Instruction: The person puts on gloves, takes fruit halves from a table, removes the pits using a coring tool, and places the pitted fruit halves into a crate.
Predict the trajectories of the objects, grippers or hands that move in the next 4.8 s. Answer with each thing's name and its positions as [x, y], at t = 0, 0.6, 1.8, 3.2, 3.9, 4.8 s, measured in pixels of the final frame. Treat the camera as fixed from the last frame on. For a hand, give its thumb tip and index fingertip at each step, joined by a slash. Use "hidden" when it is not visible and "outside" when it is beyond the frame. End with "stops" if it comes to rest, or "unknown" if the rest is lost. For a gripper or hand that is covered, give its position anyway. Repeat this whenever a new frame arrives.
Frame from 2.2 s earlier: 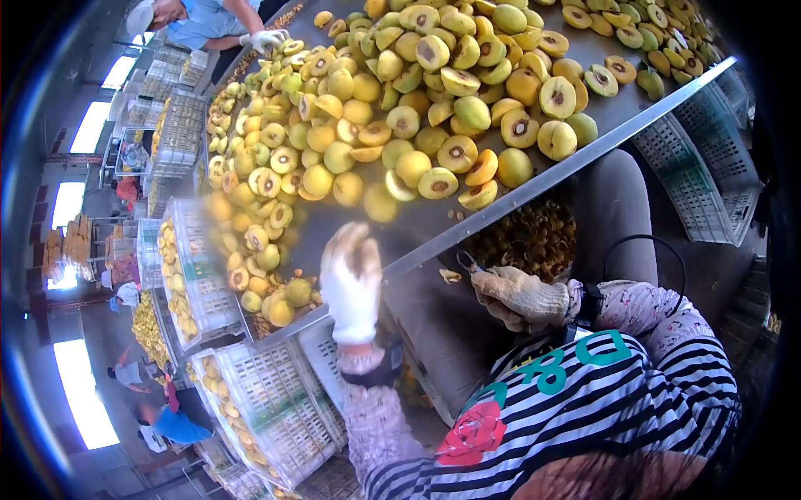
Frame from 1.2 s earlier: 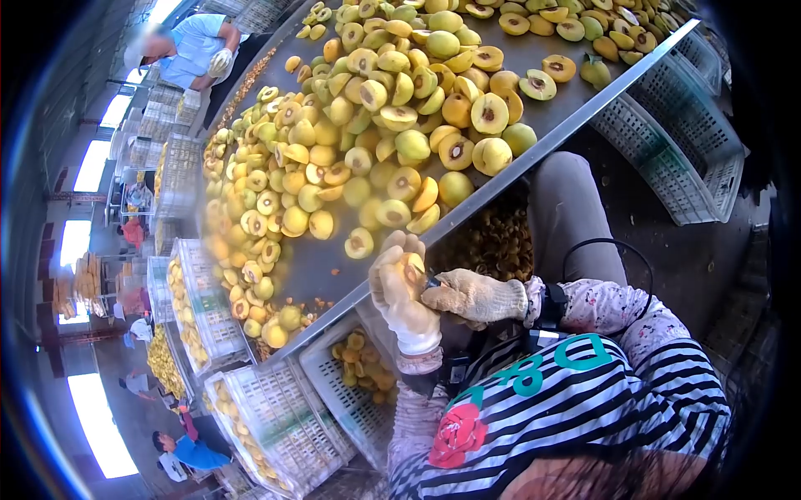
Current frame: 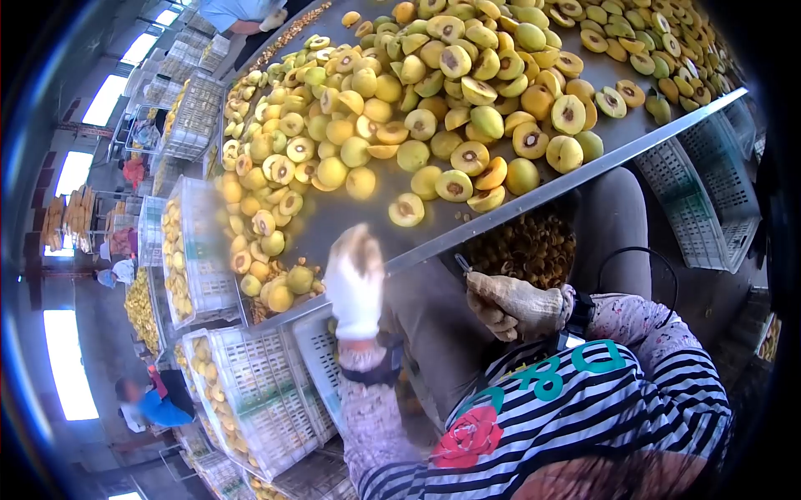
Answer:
metal coring tool: [464, 265] [503, 253] [496, 284] [489, 284] [484, 285] [485, 266]
yellow peach half: [405, 210] [469, 254] [480, 269] [479, 264] [481, 268] hidden
left hand: [374, 244]/[363, 231] [429, 231]/[464, 216] [464, 246]/[482, 248] [462, 236]/[477, 215] [483, 234]/[497, 228] [377, 308]/[374, 296]
right hand: [473, 278]/[490, 310] [498, 268]/[496, 273] [495, 298]/[486, 288] [495, 294]/[512, 323] [479, 295]/[495, 318] [500, 278]/[506, 308]

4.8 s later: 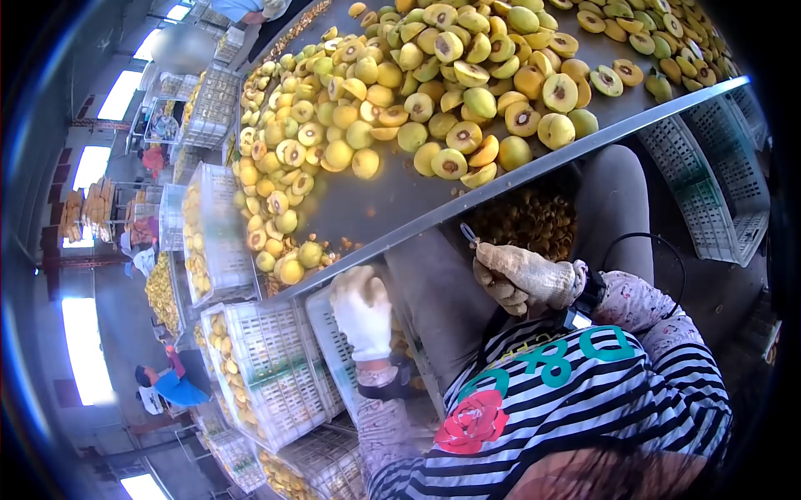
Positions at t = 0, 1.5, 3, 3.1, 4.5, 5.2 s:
metal coring tool: [471, 236] [469, 247] [516, 260] [498, 238] [471, 242] [464, 248]
greenish peach half: [427, 159] [454, 229] [474, 243] [443, 256] hidden hidden
yellow-green peach half: [448, 164] [448, 164] [448, 164] [448, 164] [443, 228] [445, 224]
left hand: [373, 277]/[371, 266] [437, 208]/[458, 211] [456, 216]/[482, 219] [414, 233]/[440, 228] [422, 220]/[428, 208] [426, 213]/[451, 209]
right hand: [484, 248]/[492, 278] [459, 259]/[473, 282] [536, 241]/[549, 298] [518, 229]/[521, 282] [459, 258]/[470, 263] [453, 258]/[473, 286]

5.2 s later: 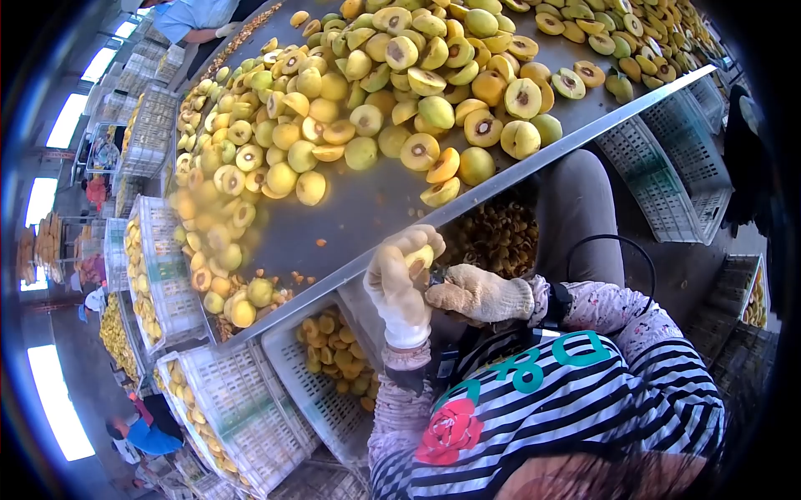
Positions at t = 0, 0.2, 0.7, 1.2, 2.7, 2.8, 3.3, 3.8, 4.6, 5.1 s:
metal coring tool: [436, 278] [428, 288] [451, 326] [462, 298] [458, 258] [450, 264] [448, 260] [446, 278] [467, 235] [507, 206]
yellow-green peach half: [419, 259] [428, 265] [430, 275] [468, 282] [339, 357] hidden hidden hidden hidden hidden
yellow peach half: [310, 187] [310, 187] [310, 187] [310, 187] [310, 187] [310, 187] [376, 219] [436, 261] hidden hidden
left hand: [393, 246]/[421, 238] [408, 255]/[434, 260] [399, 227]/[434, 243] [449, 239]/[477, 268] [310, 292]/[321, 284] [297, 229]/[301, 223] [366, 219]/[365, 185] [407, 240]/[434, 231] [342, 308]/[341, 303] [449, 170]/[431, 175]
right hand: [426, 291]/[448, 316] [438, 286]/[461, 323] [468, 339]/[485, 351] [459, 312]/[485, 327] [463, 280]/[482, 300] [457, 281]/[480, 302] [457, 284]/[460, 293] [443, 291]/[448, 304] [481, 234]/[488, 283] [508, 213]/[505, 257]

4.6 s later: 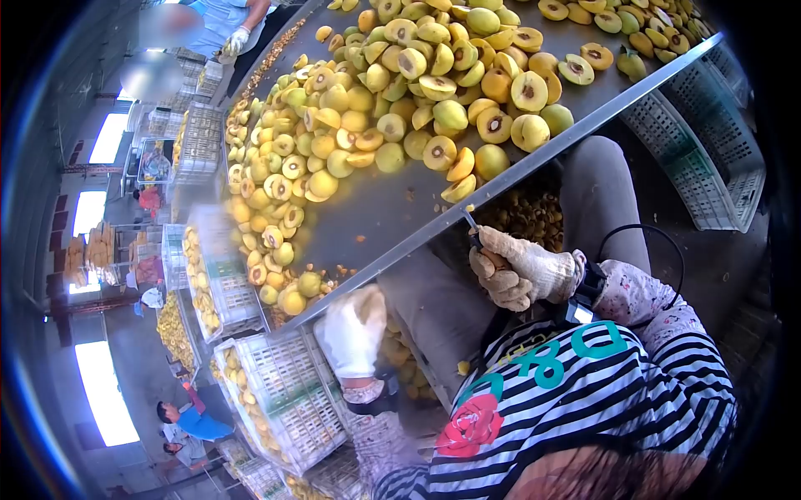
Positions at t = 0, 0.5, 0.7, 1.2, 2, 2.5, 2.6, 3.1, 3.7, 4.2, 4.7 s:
metal coring tool: [473, 227] [508, 199] [485, 216] [457, 257] [465, 258] [474, 241] [478, 229] [482, 215] [463, 253] [467, 258] [459, 278]
yellow peach half: [459, 189] [466, 179] [450, 184] [435, 252] [460, 239] [408, 319] [399, 332] hidden hidden hidden hidden
yellow peach half: [439, 152] [439, 152] [439, 152] [439, 152] [439, 152] [439, 152] [439, 152] [443, 166] [445, 242] [454, 239] [460, 257]
left hand: [370, 294]/[370, 290] [464, 168]/[451, 174] [454, 179]/[437, 168] [398, 236]/[428, 222] [431, 225]/[451, 203] [415, 289]/[422, 285] [396, 302]/[402, 302] [445, 171]/[440, 144] [408, 229]/[432, 219] [430, 223]/[453, 217] [448, 234]/[468, 222]
right hand: [486, 226]/[493, 271] [508, 205]/[509, 246] [490, 234]/[506, 261] [459, 270]/[471, 290] [475, 261]/[494, 298] [489, 242]/[503, 286] [488, 231]/[499, 272] [490, 228]/[500, 266] [460, 267]/[468, 283] [460, 270]/[468, 288] [460, 287]/[482, 306]

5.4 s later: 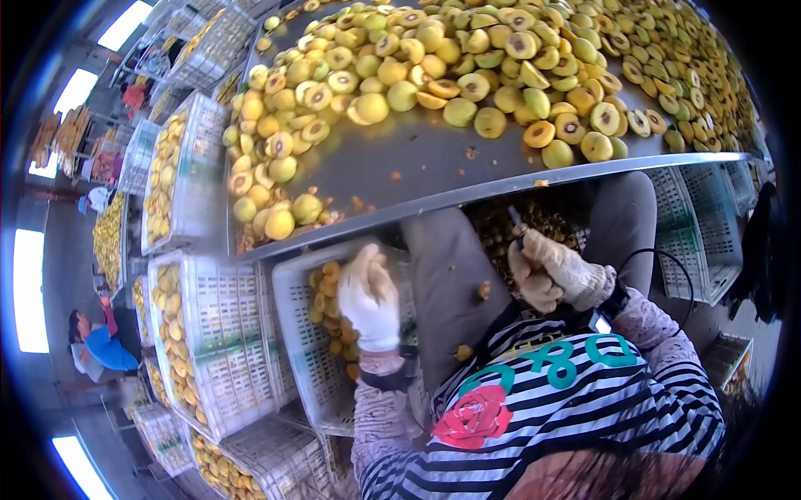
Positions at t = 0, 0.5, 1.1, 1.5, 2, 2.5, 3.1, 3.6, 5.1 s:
metal coring tool: [517, 221] [520, 210] [533, 181] [528, 186] [497, 219] [481, 222] [527, 236] [635, 231] [675, 158]
white plastic crate: [332, 331] [348, 335] [354, 344] [352, 345] [333, 334] [333, 334] [340, 341] [373, 347] [373, 347]
left hand: [375, 263]/[370, 249] [419, 253]/[415, 236] [419, 234]/[406, 231] [415, 238]/[405, 236] [378, 260]/[387, 252] [372, 286]/[361, 282] [293, 296]/[303, 279] [354, 234]/[343, 218] [422, 18]/[403, 3]
right hand: [532, 230]/[529, 276] [528, 213]/[527, 257] [536, 187]/[537, 224] [526, 195]/[530, 225] [495, 235]/[506, 259] [475, 238]/[489, 262] [525, 256]/[521, 271] [633, 249]/[616, 268] [668, 164]/[660, 178]

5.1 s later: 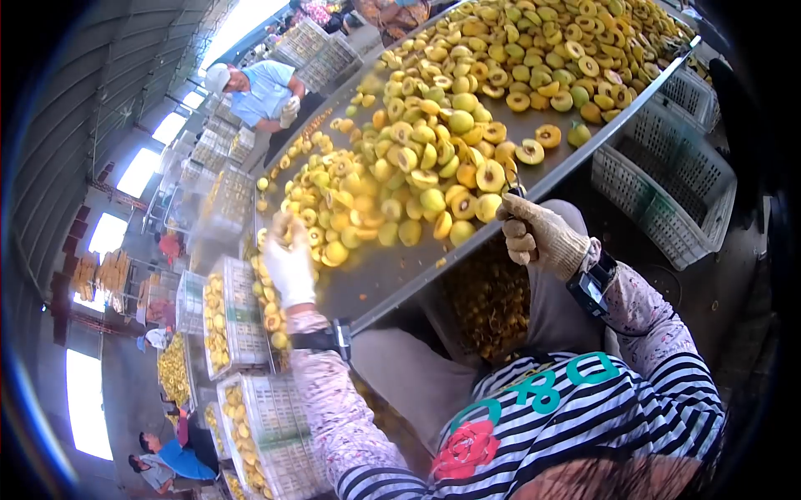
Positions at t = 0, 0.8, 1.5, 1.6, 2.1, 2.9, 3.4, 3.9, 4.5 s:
metal coring tool: [514, 186] [456, 130] [375, 180] [388, 146] [461, 77] [378, 168] [458, 162] [516, 92] [467, 101]
heap of peach halves: [419, 162] [421, 182] [386, 246] [380, 245] [407, 204] [373, 220] [383, 214] [386, 197] [386, 197]
left hand: [297, 221]/[288, 214] [330, 229]/[319, 225] [350, 219]/[346, 203] [352, 214]/[354, 198] [351, 181]/[349, 171] [301, 238]/[300, 232] [381, 285]/[383, 279] [409, 258]/[409, 255] [391, 284]/[392, 280]
right hand: [509, 197]/[505, 217] [451, 141]/[460, 149] [376, 189]/[390, 187] [388, 159]/[394, 160] [459, 85]/[473, 91] [382, 178]/[390, 179] [457, 168]/[472, 173] [511, 98]/[517, 93] [463, 107]/[470, 105]

